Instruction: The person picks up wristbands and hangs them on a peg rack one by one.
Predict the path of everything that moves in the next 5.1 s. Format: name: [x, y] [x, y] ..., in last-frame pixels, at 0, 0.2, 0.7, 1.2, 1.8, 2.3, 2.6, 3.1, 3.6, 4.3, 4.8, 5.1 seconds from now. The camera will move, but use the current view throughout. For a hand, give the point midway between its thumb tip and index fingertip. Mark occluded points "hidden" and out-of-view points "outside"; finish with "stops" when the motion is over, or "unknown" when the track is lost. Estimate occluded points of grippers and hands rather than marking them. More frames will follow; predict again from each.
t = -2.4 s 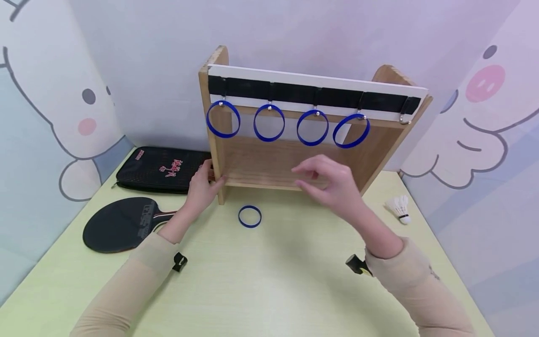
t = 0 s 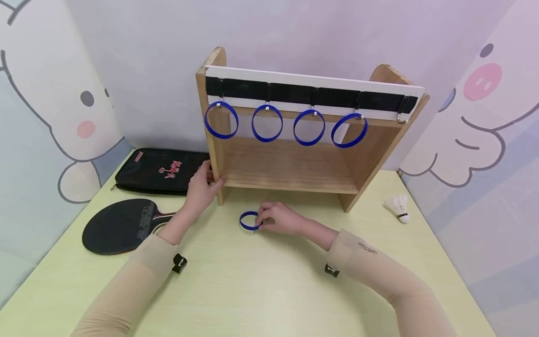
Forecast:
blue wristband: [251, 221] [252, 223] [263, 221] [277, 210] [296, 200] [314, 189] [331, 182] [358, 167] [391, 143] [404, 131] [390, 134] [393, 134]
right hand: [257, 231] [259, 233] [271, 231] [285, 219] [302, 203] [322, 186] [341, 175] [371, 151] [408, 122] [419, 112] [416, 117] [424, 116]

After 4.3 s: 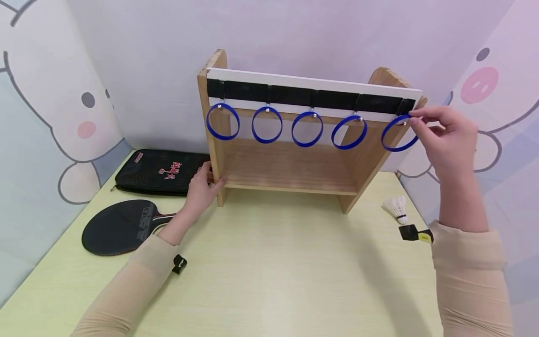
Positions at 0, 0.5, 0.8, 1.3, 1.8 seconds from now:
blue wristband: [402, 133] [388, 136] stops
right hand: [417, 114] [414, 119] [422, 118] [417, 131] [367, 164]

